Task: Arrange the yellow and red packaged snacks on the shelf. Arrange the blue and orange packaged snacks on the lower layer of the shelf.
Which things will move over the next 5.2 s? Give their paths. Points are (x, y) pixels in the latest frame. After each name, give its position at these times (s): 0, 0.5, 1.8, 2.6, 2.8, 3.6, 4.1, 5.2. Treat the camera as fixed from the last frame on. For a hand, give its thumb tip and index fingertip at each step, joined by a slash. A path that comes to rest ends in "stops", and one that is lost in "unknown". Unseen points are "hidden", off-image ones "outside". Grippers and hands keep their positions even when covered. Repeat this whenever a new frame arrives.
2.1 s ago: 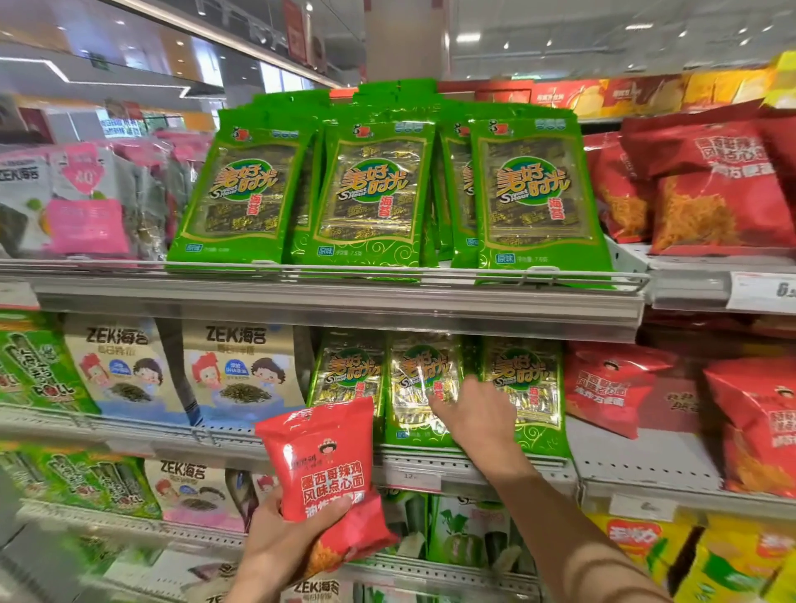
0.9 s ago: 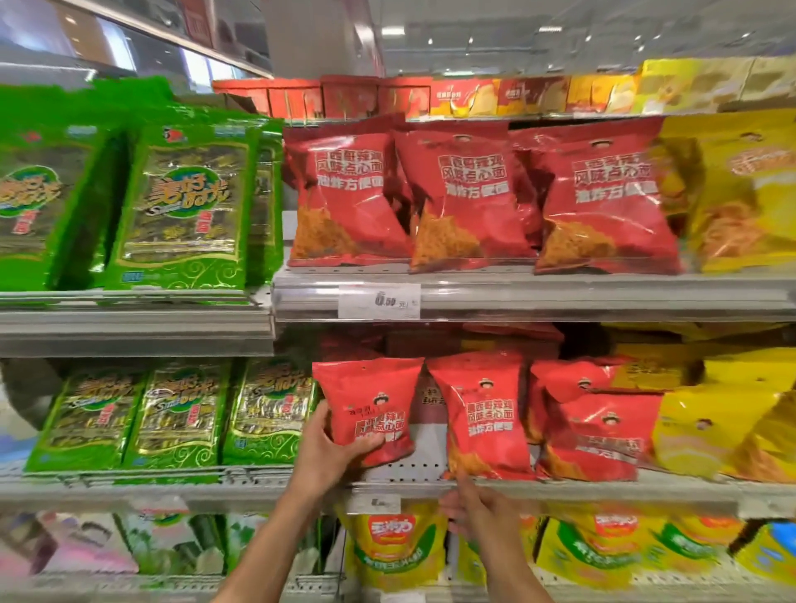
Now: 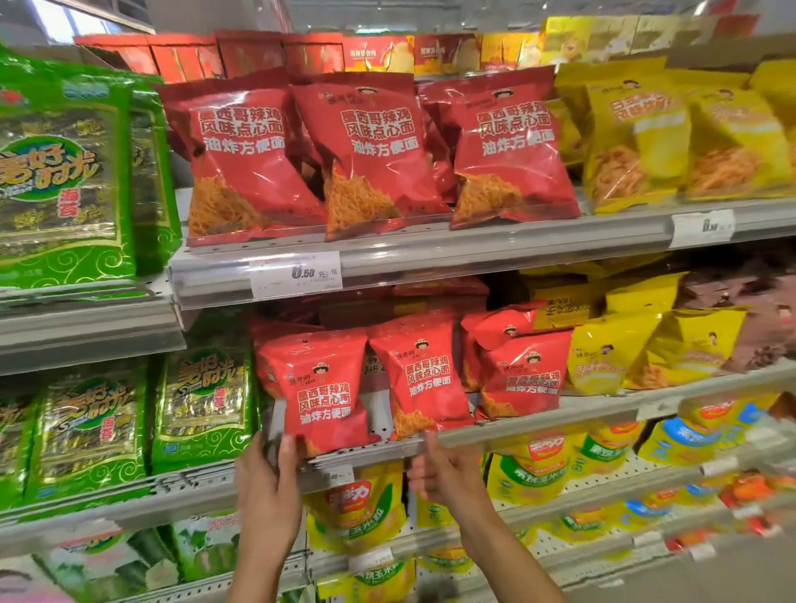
left hand: (290, 435)/(276, 432) (533, 445)/(512, 440) outside outside outside outside outside outside
right hand: (428, 432)/(411, 467) (678, 477)/(656, 485) outside outside outside outside outside outside

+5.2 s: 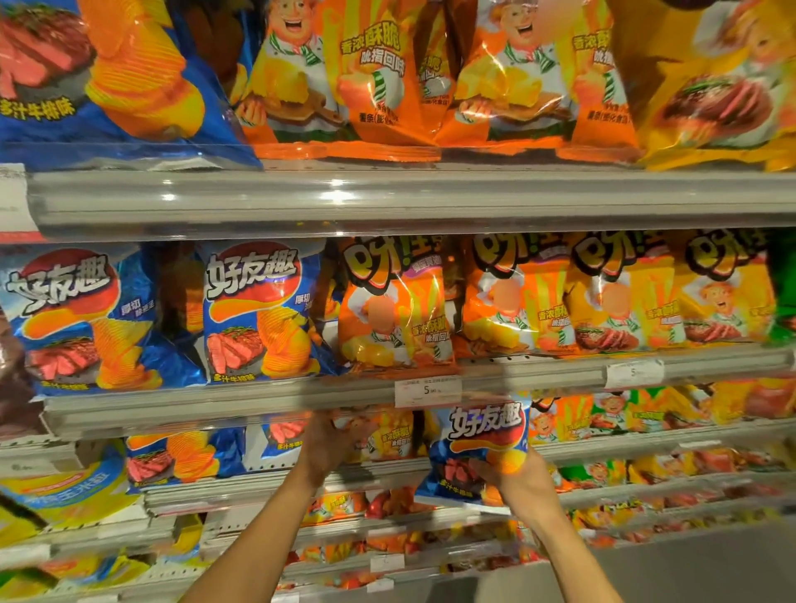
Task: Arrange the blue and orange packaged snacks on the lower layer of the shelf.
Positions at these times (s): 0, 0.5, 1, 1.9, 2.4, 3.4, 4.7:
blue ridged chip bag: (479, 454) (426, 473) (303, 458) (277, 444) stops
yellow potato stick bag: (473, 424) (473, 424) (473, 424) (473, 424) (473, 424) (465, 423) (503, 420)
orange potato stick bag: (560, 420) (560, 420) (560, 420) (560, 420) (560, 420) (551, 416) (603, 433)
left hand: (369, 432)/(358, 420) (374, 434)/(362, 409) (223, 546)/(232, 493) (239, 508)/(233, 458) (335, 515)/(322, 499) (459, 415)/(427, 407) (508, 418)/(490, 410)
right hand: (470, 465)/(476, 443) (429, 506)/(437, 470) (304, 471)/(303, 455) (257, 451)/(311, 418) (399, 466)/(406, 458) (550, 429)/(563, 402) (600, 429)/(601, 413)

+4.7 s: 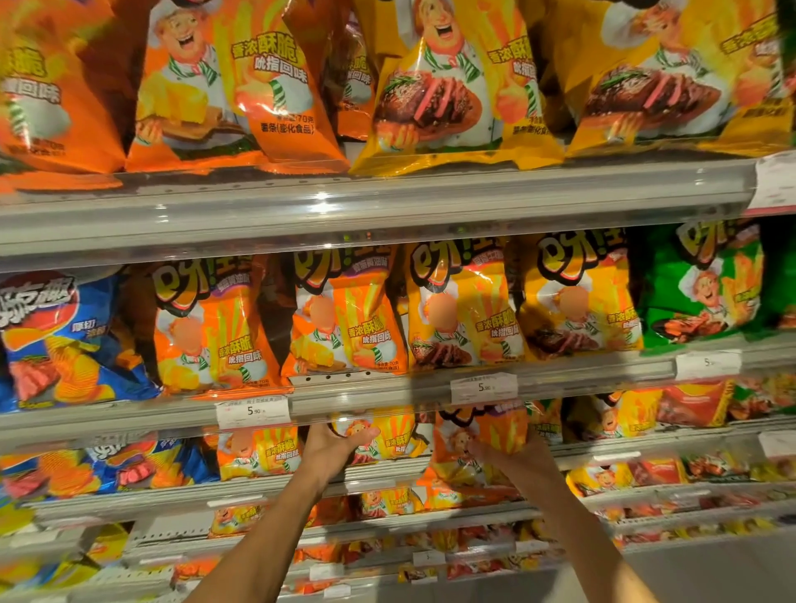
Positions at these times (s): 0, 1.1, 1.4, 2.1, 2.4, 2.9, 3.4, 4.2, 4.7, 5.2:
yellow potato stick bag: (379, 435) (433, 432) (448, 432) stops
orange potato stick bag: (476, 450) (448, 493) (362, 489) (339, 441) (339, 442) (350, 442) stops
yellow potato stick bag: (616, 414) (616, 414) (616, 414) (616, 414) (616, 414) (616, 414) (616, 414) (608, 411) (608, 413) (638, 415)
left hand: (380, 434)/(357, 427) (389, 452)/(389, 433) (310, 515)/(308, 464) (301, 512)/(292, 458) (306, 516)/(294, 461) (339, 525)/(319, 487) (508, 472)/(511, 469) (545, 427)/(499, 411) (540, 422)/(523, 421) (549, 424)/(532, 411)
right hand: (468, 446)/(486, 427) (444, 531)/(469, 481) (351, 507)/(372, 452) (328, 441)/(349, 417) (328, 435)/(361, 417) (395, 482)/(407, 453) (608, 461)/(615, 458) (615, 419)/(632, 379) (610, 411)/(615, 387) (642, 413)/(650, 407)

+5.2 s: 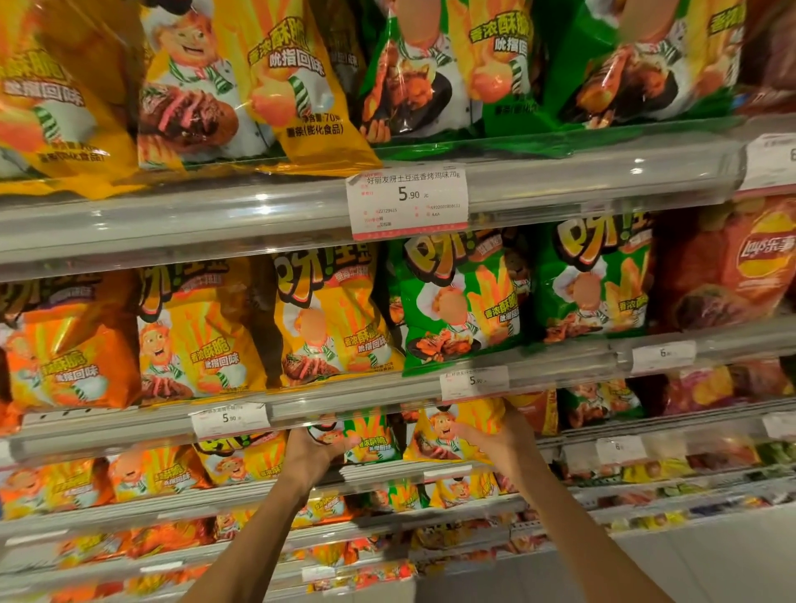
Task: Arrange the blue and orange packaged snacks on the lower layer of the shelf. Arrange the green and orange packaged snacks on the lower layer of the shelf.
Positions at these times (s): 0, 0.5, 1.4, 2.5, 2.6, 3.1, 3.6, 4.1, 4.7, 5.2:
green potato stick bag: (354, 438) (427, 429) (442, 427) stops
yellow potato stick bag: (453, 430) (530, 451) (362, 500) (333, 442) stops
left hand: (359, 443)/(345, 430) (423, 434)/(409, 421) (319, 545)/(310, 496) (311, 534)/(304, 472) (314, 530)/(307, 472) (396, 497)/(382, 478) (536, 462)/(528, 444) (541, 411)/(508, 400) (542, 406)/(521, 398) (538, 401)/(526, 406)
right hand: (453, 429)/(464, 421) (525, 490)/(540, 456) (375, 532)/(375, 485) (322, 448)/(354, 428) (327, 455)/(364, 429) (460, 468)/(460, 460) (632, 441)/(629, 433) (609, 401)/(622, 375) (585, 398)/(583, 371) (595, 387)/(594, 380)

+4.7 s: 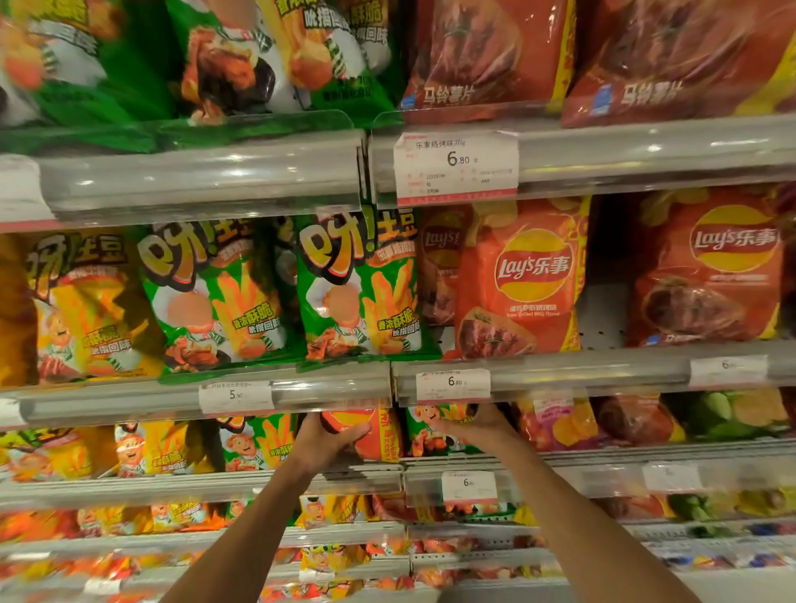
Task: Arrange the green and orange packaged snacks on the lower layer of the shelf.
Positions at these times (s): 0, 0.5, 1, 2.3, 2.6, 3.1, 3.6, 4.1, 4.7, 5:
red Lay's chip bag: (361, 434) (358, 434) (389, 433) (462, 428) stops
green potato stick bag: (442, 429) (443, 430) (514, 456) (406, 491) (366, 463) (356, 433) stops
left hand: (369, 429)/(356, 419) (364, 424)/(351, 428) (401, 426)/(380, 413) (336, 498)/(346, 469) (286, 502)/(293, 459) (300, 510)/(289, 458) (308, 506)/(291, 458) (399, 494)/(399, 484) (543, 458)/(533, 449) (553, 436)/(527, 424)
right hand: (428, 425)/(453, 396) (428, 415)/(449, 406) (507, 466)/(529, 433) (400, 516)/(422, 470) (355, 471)/(378, 434) (345, 431)/(374, 410) (349, 454)/(392, 415) (456, 479)/(462, 457) (684, 461)/(686, 449) (658, 419)/(665, 402)

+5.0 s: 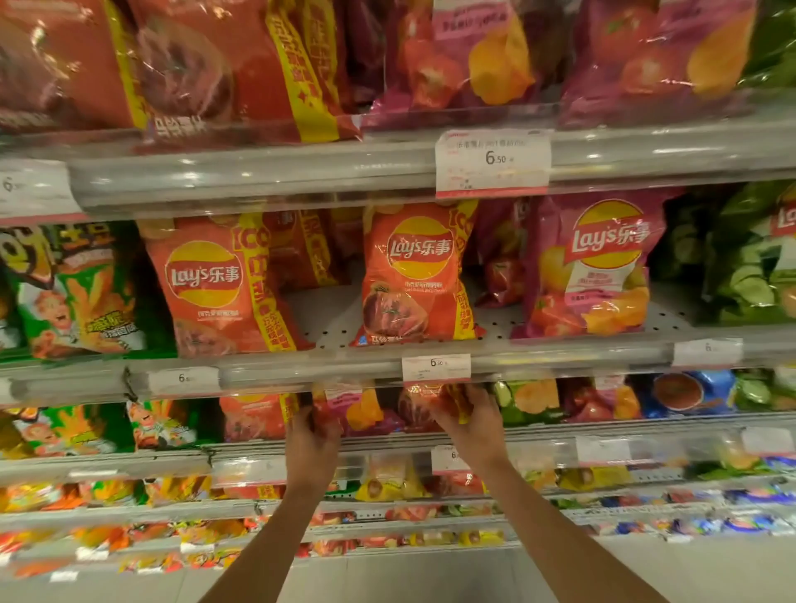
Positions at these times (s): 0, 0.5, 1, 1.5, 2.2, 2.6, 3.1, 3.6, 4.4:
pink Lay's chip bag: (354, 410) (356, 412) (350, 412) (343, 412) (437, 404) (454, 405) stops
red Lay's chip bag: (432, 407) (429, 409) (421, 407) (430, 417) (547, 424) (533, 435) (389, 442) (339, 411) (344, 413)
left hand: (334, 423)/(319, 412) (356, 412)/(328, 384) (344, 414)/(334, 398) (334, 414)/(320, 404) (441, 412)/(416, 394) (457, 413)/(431, 389) (335, 467)/(338, 437) (297, 484)/(279, 431) (330, 473)/(316, 450)
right hand: (427, 408)/(453, 391) (407, 407)/(449, 381) (399, 398)/(433, 390) (415, 410)/(456, 394) (522, 440)/(561, 417) (509, 465)/(548, 430) (370, 464)/(415, 415) (320, 405)/(364, 379) (390, 443)/(405, 422)

